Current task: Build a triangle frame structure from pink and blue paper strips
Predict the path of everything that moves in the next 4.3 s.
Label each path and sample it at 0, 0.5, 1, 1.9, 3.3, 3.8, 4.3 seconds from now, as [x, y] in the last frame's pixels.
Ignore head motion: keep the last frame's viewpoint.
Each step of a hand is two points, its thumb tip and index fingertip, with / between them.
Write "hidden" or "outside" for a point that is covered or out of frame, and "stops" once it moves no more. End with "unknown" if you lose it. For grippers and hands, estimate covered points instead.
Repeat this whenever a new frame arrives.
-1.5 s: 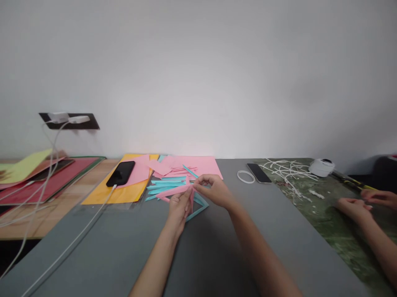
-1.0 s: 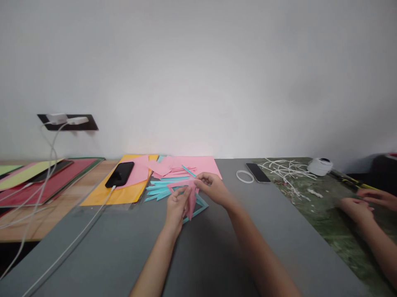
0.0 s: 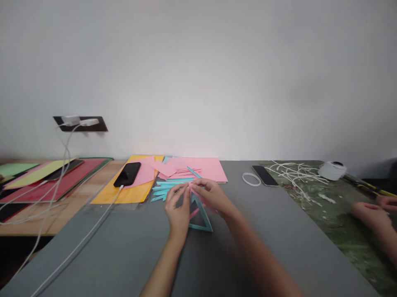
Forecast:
pink and blue paper triangle frame structure: [197, 210] [200, 215] [202, 219] [200, 218] [204, 212] [202, 210] [200, 211]
left hand: [189, 191]/[190, 187] [190, 190]/[191, 189] [189, 188]/[189, 189] [186, 190]/[188, 185] [192, 190]/[189, 182] [189, 188]/[187, 181] [197, 190]/[190, 178]
right hand: [192, 186]/[190, 190] [193, 187]/[192, 192] [196, 187]/[196, 190] [190, 191]/[187, 198] [208, 191]/[203, 186] [204, 205]/[196, 199] [205, 200]/[200, 205]

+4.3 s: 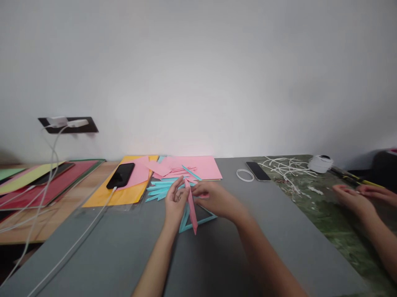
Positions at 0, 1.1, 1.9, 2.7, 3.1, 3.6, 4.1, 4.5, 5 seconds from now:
pink and blue paper triangle frame structure: [193, 210] [193, 203] [189, 202] [188, 206] stops
left hand: [190, 188]/[183, 177] [196, 186]/[194, 177] [188, 187]/[187, 190] [186, 185]/[183, 183] stops
right hand: [197, 198]/[192, 203] [198, 183]/[195, 177] [192, 178]/[186, 175] [189, 181]/[185, 179] [188, 182]/[184, 179] [188, 182]/[184, 181] [187, 184]/[184, 182] stops

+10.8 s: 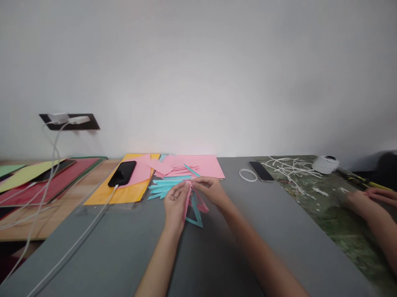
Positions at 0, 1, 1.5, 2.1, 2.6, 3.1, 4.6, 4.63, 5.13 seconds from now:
left hand: [190, 186]/[186, 183] [192, 187]/[189, 185] [190, 186]/[188, 185] [194, 188]/[191, 183] [194, 189]/[194, 183] [191, 188]/[193, 185] [187, 187]/[188, 185] stops

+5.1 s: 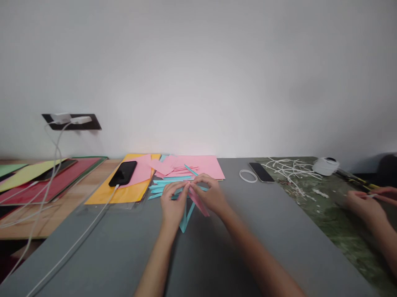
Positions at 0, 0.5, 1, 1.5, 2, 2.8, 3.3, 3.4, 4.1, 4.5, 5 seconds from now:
pink and blue paper triangle frame structure: [191, 205] [189, 204] [188, 201] [184, 204] [191, 202] [165, 193] [173, 199] [176, 200] [178, 201] [181, 202] [191, 211]
folded pink paper strip: hidden hidden hidden hidden hidden hidden hidden hidden [184, 173] [187, 168] [223, 173]
left hand: [189, 187]/[188, 185] [189, 187]/[189, 184] [156, 183]/[159, 175] [169, 216]/[165, 203] [191, 222]/[181, 189] [167, 194]/[161, 187] [176, 202]/[173, 193] [177, 204]/[174, 194] [176, 203]/[174, 194] [179, 206]/[177, 198] [193, 216]/[191, 200]
right hand: [193, 184]/[193, 187] [196, 181]/[196, 184] [206, 175]/[203, 178] [201, 180]/[200, 184] [206, 178]/[206, 181] [208, 176]/[207, 177] [188, 176]/[186, 174] [189, 176]/[187, 176] [187, 179]/[188, 177] [192, 173]/[194, 175] [211, 180]/[211, 184]

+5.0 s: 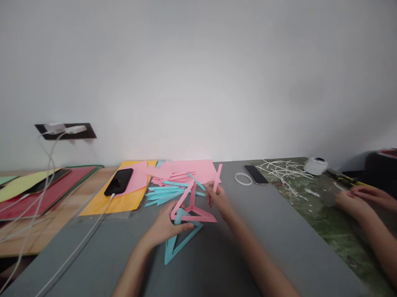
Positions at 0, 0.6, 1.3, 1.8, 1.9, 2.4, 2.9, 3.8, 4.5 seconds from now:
pink and blue paper triangle frame structure: [187, 218] [187, 217] [187, 215] [190, 210] stops
folded pink paper strip: [218, 178] [208, 177] stops
left hand: [189, 223]/[187, 207] [192, 186]/[193, 185] [195, 187]/[196, 184] [195, 182]/[196, 184] [193, 182]/[195, 180] [193, 179]/[196, 176] [193, 180]/[194, 179] [193, 180]/[196, 179] [195, 181]/[196, 184]
right hand: [206, 185]/[207, 189] [195, 186]/[195, 186] [197, 183]/[196, 183] stops

